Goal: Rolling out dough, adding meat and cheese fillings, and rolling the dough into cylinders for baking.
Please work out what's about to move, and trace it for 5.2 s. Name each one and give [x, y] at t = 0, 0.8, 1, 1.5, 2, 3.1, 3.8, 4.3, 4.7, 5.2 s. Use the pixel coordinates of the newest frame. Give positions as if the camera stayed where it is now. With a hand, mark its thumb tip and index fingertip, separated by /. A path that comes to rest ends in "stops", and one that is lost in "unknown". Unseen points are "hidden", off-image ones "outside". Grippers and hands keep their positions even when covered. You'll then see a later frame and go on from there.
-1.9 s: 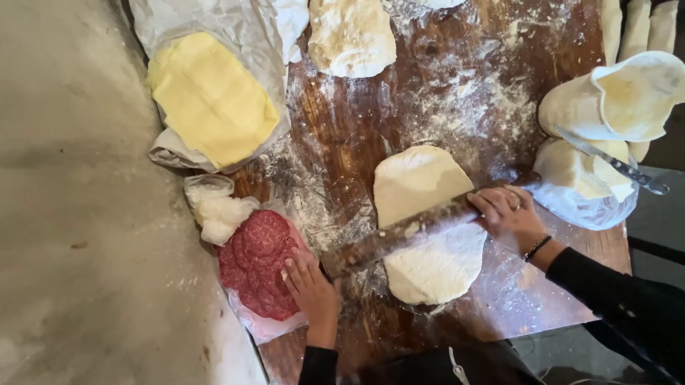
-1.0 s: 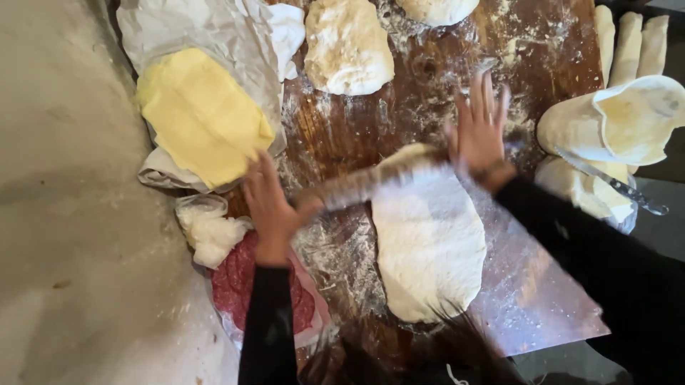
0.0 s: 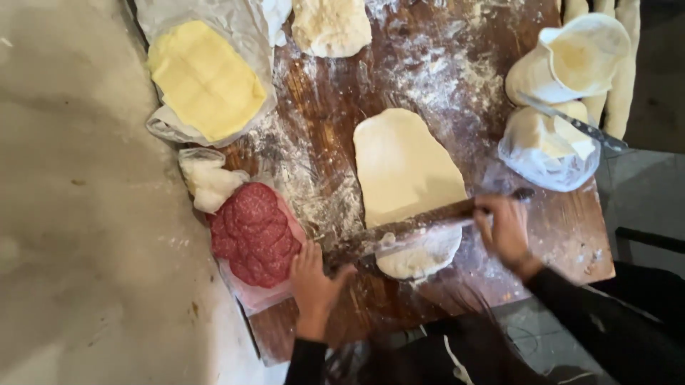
wooden rolling pin: [412, 227] [438, 306] [441, 326] [527, 293] [569, 226] [561, 223] [561, 223] [561, 223] [560, 247] [461, 302]
flat oval dough sheet: [409, 190] [409, 190] [409, 190] [398, 214] [398, 209] [465, 160] [387, 207] stops
left hand: [352, 263]/[310, 237] [373, 309]/[336, 281] [383, 339]/[351, 311] [422, 240]/[385, 192] [426, 155]/[439, 131] [414, 132]/[413, 129] [347, 254]/[352, 237] [370, 292]/[367, 280] [390, 299]/[382, 286] [374, 326]/[357, 314]
right hand: [474, 217]/[479, 201] [470, 267]/[486, 236] [477, 324]/[490, 284] [536, 366]/[559, 348] [535, 284]/[573, 278] [470, 241]/[471, 233] [519, 181]/[516, 179] [536, 161]/[534, 152] [528, 299]/[558, 293] [509, 309]/[498, 281]

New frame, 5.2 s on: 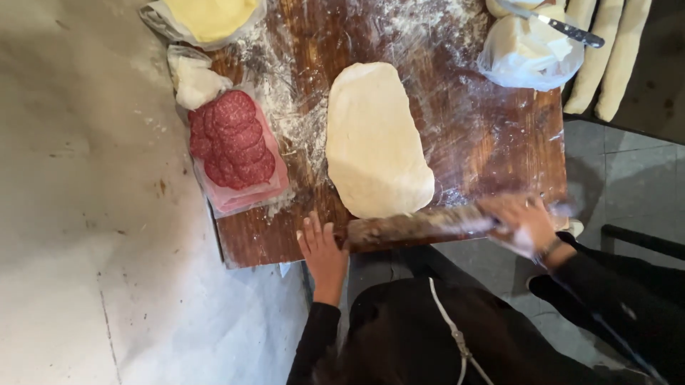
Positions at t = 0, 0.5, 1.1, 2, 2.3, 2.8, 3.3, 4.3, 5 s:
wooden rolling pin: [439, 224] [391, 138] [390, 106] [383, 84] [391, 37] [387, 64] [393, 153] [401, 167] [379, 94]
left hand: [350, 241]/[334, 222] [335, 135]/[283, 89] [333, 94]/[308, 33] [324, 69]/[310, 6] [342, 2]/outside [333, 64]/[297, 9] [343, 181]/[303, 143] [349, 189]/[310, 145] [318, 104]/[285, 62]
right hand: [487, 234]/[478, 200] [447, 79]/[456, 54] [454, 117]/[469, 91] [413, 136]/[437, 110] [447, 59]/[474, 30] [410, 102]/[447, 77] [430, 159]/[462, 121] [453, 159]/[461, 136] [430, 101]/[443, 68]

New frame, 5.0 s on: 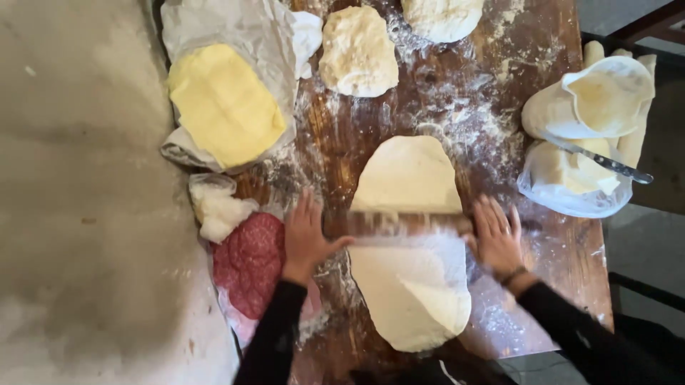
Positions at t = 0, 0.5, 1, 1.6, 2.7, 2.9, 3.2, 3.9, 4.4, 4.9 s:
wooden rolling pin: [412, 225] [412, 228] [433, 334] [429, 356] [562, 267] [551, 277] stops
flat oval dough sheet: [410, 246] [410, 246] [410, 246] [410, 246] [387, 243] [384, 243] [378, 248] [440, 221] [377, 252] [388, 237]
left hand: [350, 240]/[313, 196] [361, 257]/[310, 210] [389, 382]/[336, 340] outside/[342, 361] [426, 187]/[440, 155] [413, 198]/[412, 164] [408, 183]/[414, 176] [385, 183]/[381, 185] [356, 334]/[325, 307] [399, 337]/[381, 321]
right hand: [466, 234]/[479, 203] [460, 248]/[483, 210] [485, 345]/[502, 308] [488, 381]/[483, 343] [503, 314]/[527, 301] [428, 308]/[460, 290] [420, 302]/[436, 287] [435, 321]/[435, 313] [438, 319]/[466, 297] [453, 336]/[458, 315]

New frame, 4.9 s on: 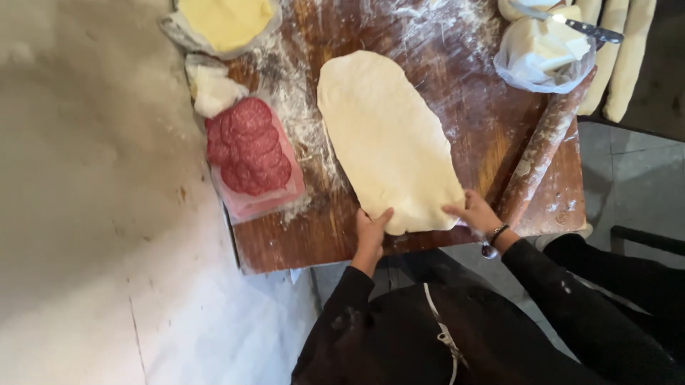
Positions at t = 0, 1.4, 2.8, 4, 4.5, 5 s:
wooden rolling pin: [538, 152] [426, 238] [394, 120] [390, 66] [467, 140] [572, 195]
flat oval dough sheet: [389, 144] [388, 125] stops
left hand: [390, 209]/[375, 201] [366, 266]/[337, 247] [335, 91]/[312, 70] [334, 40]/outside [410, 118]/[395, 64] [444, 231]/[435, 206]
right hand: [441, 206]/[448, 194] [478, 239]/[462, 208] [435, 140]/[456, 116] [418, 77]/[445, 44] [496, 186]/[519, 163] [555, 253]/[562, 257]

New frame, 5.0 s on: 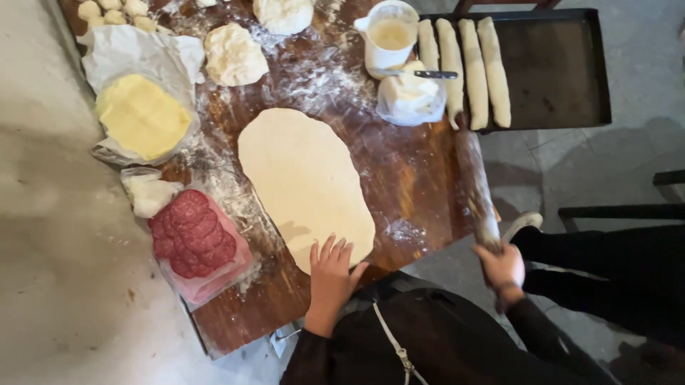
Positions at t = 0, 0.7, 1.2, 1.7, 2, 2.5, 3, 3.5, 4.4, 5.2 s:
wooden rolling pin: [476, 192] [438, 137] stops
salami slices on plastic sheet: [193, 234] [193, 234] [193, 234] [193, 234] [194, 230] [203, 234] [171, 147] [154, 100] stops
pink ham slice: hidden hidden hidden hidden hidden hidden [104, 242] [104, 242] [145, 227] [195, 234]
left hand: [364, 263]/[349, 244] [290, 294]/[332, 263] [240, 317]/[258, 273] [198, 324]/[226, 295] [202, 276]/[214, 271] [201, 259]/[205, 252] [129, 188]/[135, 174] [188, 247]/[176, 250] [167, 233]/[133, 227] [204, 251]/[206, 235]
right hand: [475, 247]/[485, 248] [354, 250]/[345, 262] [294, 262]/[296, 257] [189, 170]/[180, 166] [168, 153]/[186, 161] [213, 212]/[234, 222] [140, 138]/[128, 129] [188, 169]/[190, 159] [169, 214]/[170, 205] [221, 227]/[216, 226]

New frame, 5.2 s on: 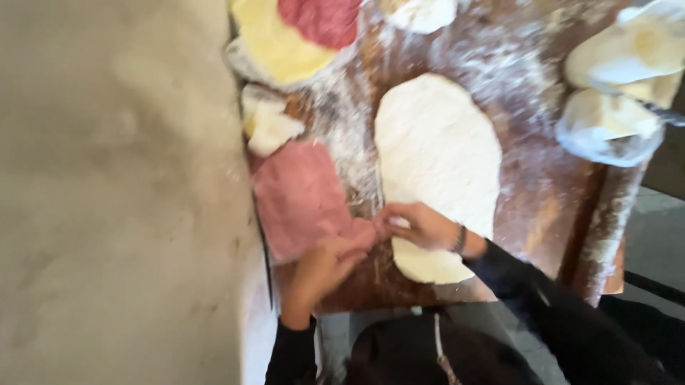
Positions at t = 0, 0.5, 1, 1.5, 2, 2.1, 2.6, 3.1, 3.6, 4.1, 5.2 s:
pink ham slice: [362, 233] [444, 144] [433, 127] stops
pink ham slice: hidden hidden hidden [308, 185] [324, 232] [336, 241] [453, 208] [442, 174] stops
left hand: [355, 249]/[362, 232] [424, 129]/[417, 127] [420, 148]/[404, 124] [358, 257]/[346, 249] [305, 244]/[291, 222] [323, 264]/[321, 256] [447, 196]/[437, 190] [357, 183]/[346, 178] [275, 206]/[266, 201] [293, 199]/[274, 180] [276, 207]/[272, 204]
right hand: [383, 231]/[375, 225] [453, 110]/[454, 107] [429, 106]/[434, 93] [304, 172]/[308, 167] [333, 236]/[329, 232] [358, 253]/[356, 247] [474, 185]/[474, 181] [383, 157]/[387, 148] [304, 186]/[312, 176] [300, 180]/[306, 170] [307, 183]/[311, 179]

